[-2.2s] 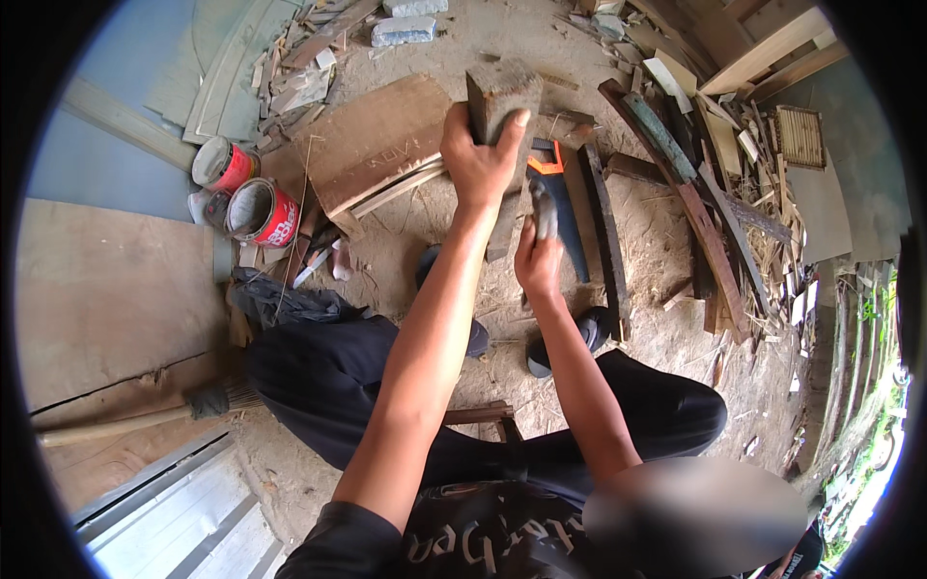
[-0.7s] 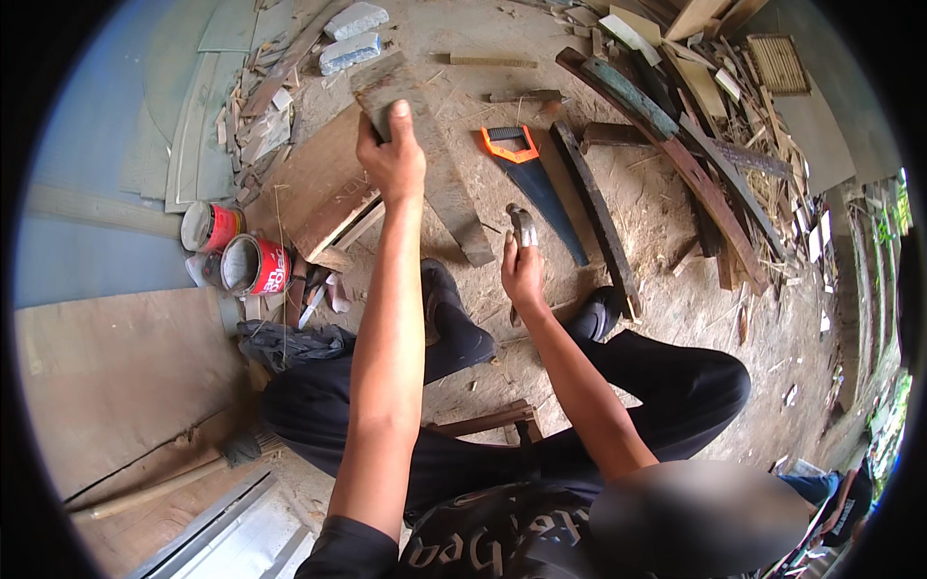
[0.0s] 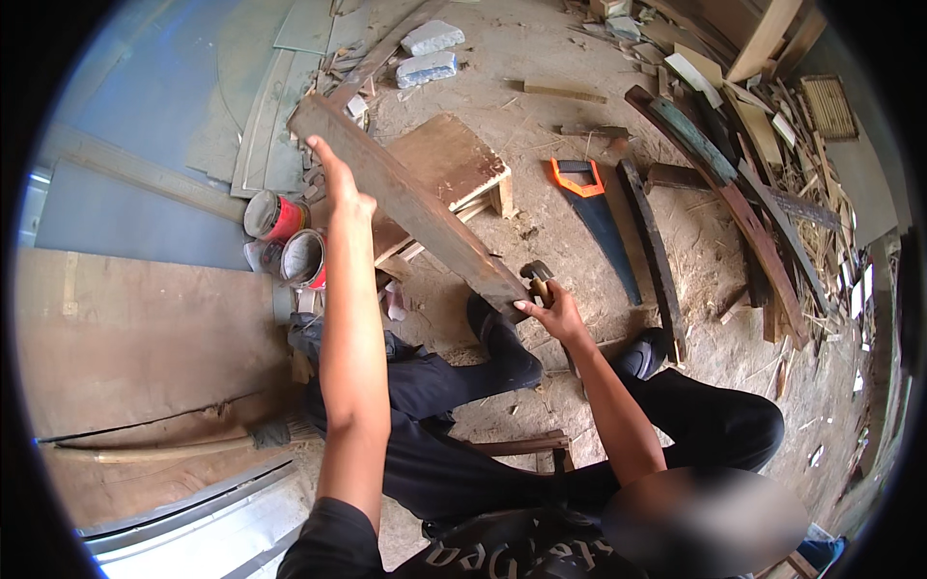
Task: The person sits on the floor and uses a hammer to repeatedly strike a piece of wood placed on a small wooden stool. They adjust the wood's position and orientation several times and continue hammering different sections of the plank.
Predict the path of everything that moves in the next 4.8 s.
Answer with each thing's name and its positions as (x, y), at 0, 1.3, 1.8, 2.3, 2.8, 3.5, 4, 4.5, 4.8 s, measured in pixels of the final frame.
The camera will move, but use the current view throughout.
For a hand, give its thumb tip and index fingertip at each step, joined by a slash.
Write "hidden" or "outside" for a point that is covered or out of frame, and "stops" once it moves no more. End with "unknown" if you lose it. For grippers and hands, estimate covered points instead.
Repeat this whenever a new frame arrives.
weathered wooden plank: (423, 217) (423, 175) (427, 178) (425, 178) (463, 230) (514, 254) (502, 220) (496, 235) (506, 225)
claw hammer with wooden handle: (547, 300) (461, 154) (488, 200) (518, 226) (584, 282) (610, 319) (584, 283) (571, 290) (570, 288)
left hand: (309, 137)/(342, 151) (407, 163)/(376, 167) (407, 163)/(382, 173) (409, 160)/(384, 170) (373, 159)/(405, 166) (510, 207)/(458, 182) (456, 110)/(425, 108) (456, 121)/(418, 113) (461, 128)/(421, 117)
right hand: (517, 303)/(533, 286) (457, 172)/(471, 165) (485, 200)/(503, 197) (483, 235)/(510, 235) (549, 303)/(569, 291) (600, 321)/(607, 317) (575, 290)/(583, 289) (564, 292)/(573, 292) (565, 294)/(574, 292)

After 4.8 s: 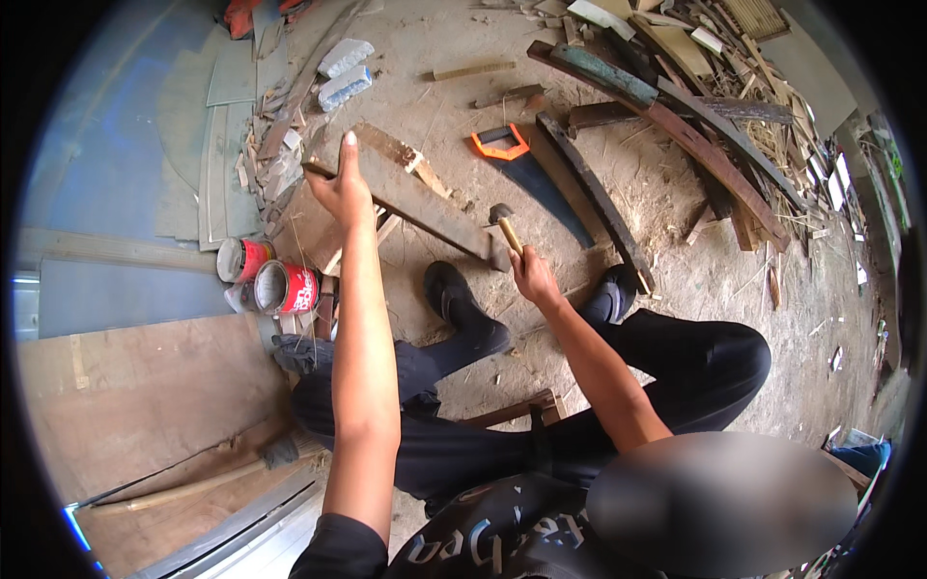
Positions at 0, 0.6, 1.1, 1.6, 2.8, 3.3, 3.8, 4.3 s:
weathered wooden plank: (417, 204) (417, 231) (423, 215) (420, 210) (426, 270) (489, 213) (492, 135) (486, 205)
claw hammer with wooden handle: (516, 248) (527, 270) (527, 288) (529, 282) (578, 257) (666, 158) (499, 93) (584, 191)
left hand: (350, 134)/(320, 136) (313, 188)/(329, 161) (348, 154)/(349, 139) (343, 151)/(347, 134) (280, 349)/(309, 291) (369, 277)/(391, 256) (393, 105)/(463, 72) (422, 115)/(477, 121)
right hand: (512, 255)/(522, 251) (520, 277)/(530, 282) (523, 297)/(537, 294) (524, 289)/(537, 292) (592, 221)/(567, 238) (640, 136)/(643, 146) (479, 166)/(499, 69) (583, 196)/(557, 206)

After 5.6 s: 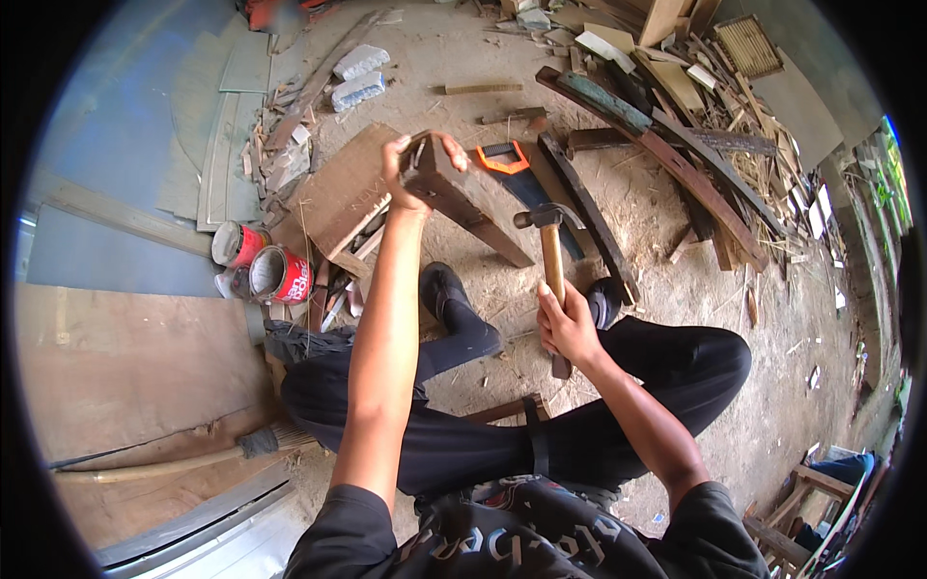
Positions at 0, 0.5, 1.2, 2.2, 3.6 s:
weathered wooden plank: (472, 217) (470, 281) (491, 210) stops
claw hammer with wooden handle: (555, 278) (515, 265) (583, 220) (552, 295) (543, 304)
left hand: (399, 136)/(450, 151) (421, 335)/(453, 324) (489, 226)/(484, 245) (482, 237)/(472, 227) (480, 234)/(470, 224)
right hand: (543, 286)/(543, 302) (486, 256)/(499, 269) (580, 228)/(592, 229) (554, 302)/(556, 293) (543, 311)/(547, 301)

